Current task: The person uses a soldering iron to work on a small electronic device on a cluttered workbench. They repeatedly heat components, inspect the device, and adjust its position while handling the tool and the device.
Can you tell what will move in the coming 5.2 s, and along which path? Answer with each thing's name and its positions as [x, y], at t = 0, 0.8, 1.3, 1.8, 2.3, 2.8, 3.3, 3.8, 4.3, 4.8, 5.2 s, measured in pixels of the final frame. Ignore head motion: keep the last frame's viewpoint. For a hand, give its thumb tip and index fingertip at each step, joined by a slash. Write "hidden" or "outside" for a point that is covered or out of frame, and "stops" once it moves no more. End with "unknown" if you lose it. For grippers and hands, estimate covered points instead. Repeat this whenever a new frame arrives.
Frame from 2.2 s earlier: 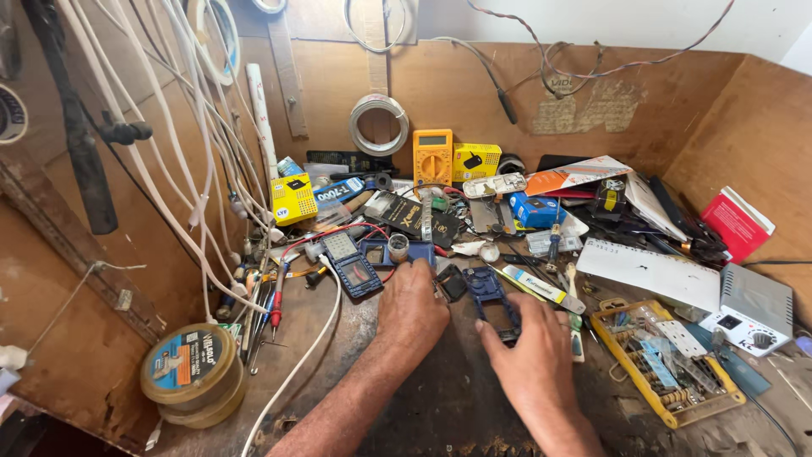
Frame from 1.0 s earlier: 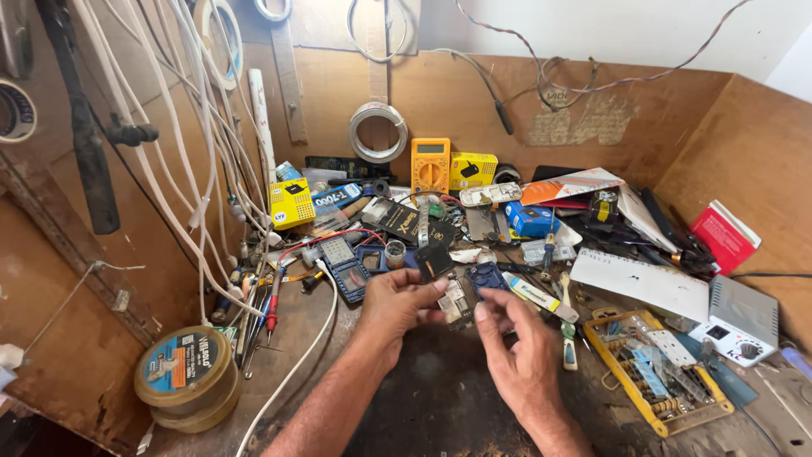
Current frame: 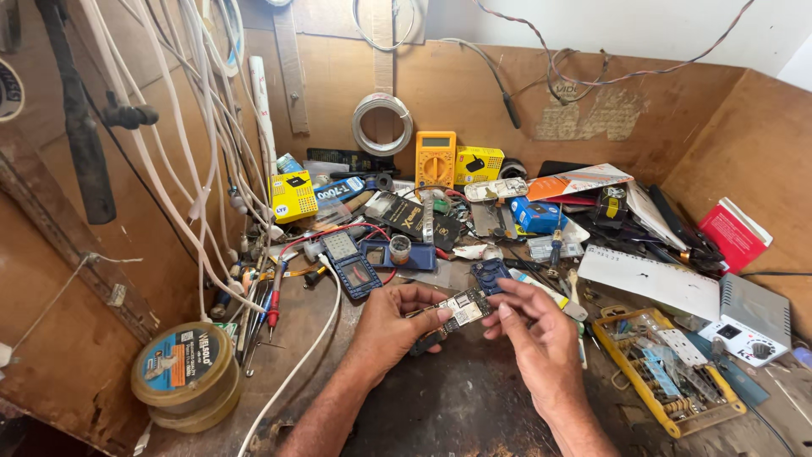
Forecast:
phone circuit board with attached screen: [453, 314] [451, 315] [453, 315] [452, 315] [440, 309] [431, 318] [425, 317] [424, 318] [425, 323] [420, 326] [418, 329]
left hand: [448, 313]/[448, 303] [445, 314]/[445, 304] [446, 315]/[444, 306] [444, 315]/[444, 306] [421, 321]/[429, 309] [432, 334]/[429, 299] [426, 336]/[424, 292] [425, 336]/[422, 290] [429, 340]/[421, 288] [415, 353]/[399, 290] [407, 351]/[397, 289]
right hand: [502, 308]/[499, 283] [498, 307]/[488, 311] [501, 303]/[493, 309] [505, 300]/[496, 307] [505, 301]/[497, 309] [500, 305]/[494, 313] [499, 305]/[499, 304] [498, 307]/[500, 294] [498, 310]/[497, 305] [501, 309]/[499, 306] [466, 330]/[465, 309]

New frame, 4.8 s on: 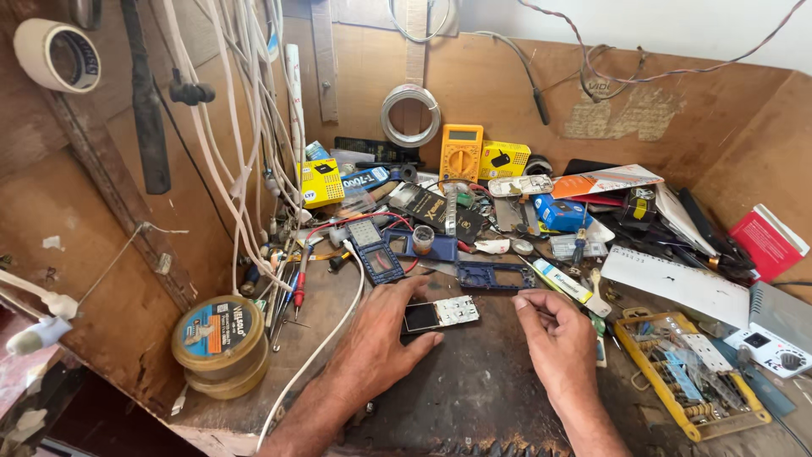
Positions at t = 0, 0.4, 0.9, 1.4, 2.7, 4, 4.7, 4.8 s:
phone circuit board with attached screen: [441, 314] [439, 316] [444, 313] [464, 311] stops
left hand: [436, 339]/[422, 277] [427, 337]/[421, 276] [435, 325]/[430, 305] [459, 317]/[458, 296] [449, 298]/[468, 300] [460, 308]/[471, 296] stops
right hand: [521, 302]/[519, 300] [486, 320]/[486, 300] [477, 321]/[476, 306] [490, 304]/[489, 296] [495, 305]/[491, 293] [498, 304]/[496, 290] [501, 301]/[493, 282] [500, 302]/[492, 284]

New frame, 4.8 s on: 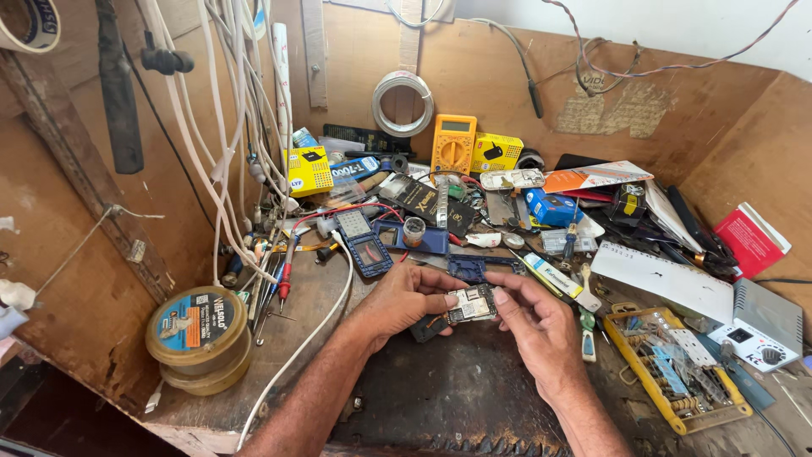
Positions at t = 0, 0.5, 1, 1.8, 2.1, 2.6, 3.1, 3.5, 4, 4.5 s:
phone circuit board with attached screen: [459, 310] [452, 308] [454, 305] [463, 283] [461, 276] [454, 276] [440, 276] stops
left hand: [456, 301]/[466, 292] [447, 295]/[458, 291] [452, 291]/[464, 282] [440, 281]/[440, 252] [440, 286]/[444, 259] [440, 272]/[449, 257] [437, 275]/[439, 256] stops
right hand: [497, 298]/[489, 279] [487, 303]/[481, 290] [489, 306]/[486, 276] [501, 296]/[499, 282] [497, 299]/[498, 284] [487, 303]/[484, 292] [472, 301]/[467, 298] [473, 301]/[467, 297] [471, 305]/[468, 299] [469, 309]/[465, 300]

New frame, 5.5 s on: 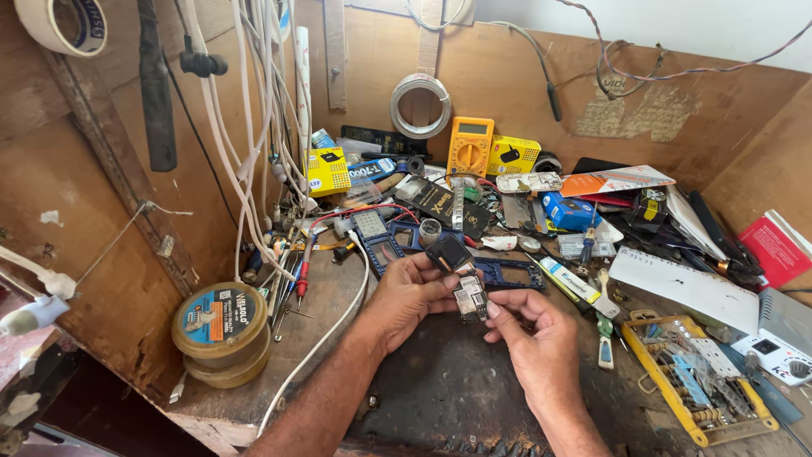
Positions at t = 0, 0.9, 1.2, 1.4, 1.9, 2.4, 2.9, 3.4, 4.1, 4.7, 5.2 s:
phone circuit board with attached screen: [462, 278] [464, 284] [462, 278] [466, 287] [487, 313] [515, 289] [497, 284] stops
left hand: [456, 280]/[463, 262] [461, 286]/[470, 270] [456, 274]/[460, 264] [462, 279]/[465, 271] [479, 297]/[482, 278] [483, 304]/[484, 260] [474, 282]/[472, 255] [479, 287]/[468, 253] [480, 284]/[476, 256] stops
right hand: [491, 307]/[490, 297] [492, 307]/[490, 296] [485, 306]/[484, 299] [494, 296]/[492, 287] [499, 296]/[500, 287] [528, 291]/[540, 277] [534, 287]/[553, 282] [323, 290]/[330, 281] [284, 303]/[299, 300] [282, 314]/[300, 304] [294, 308]/[311, 292]

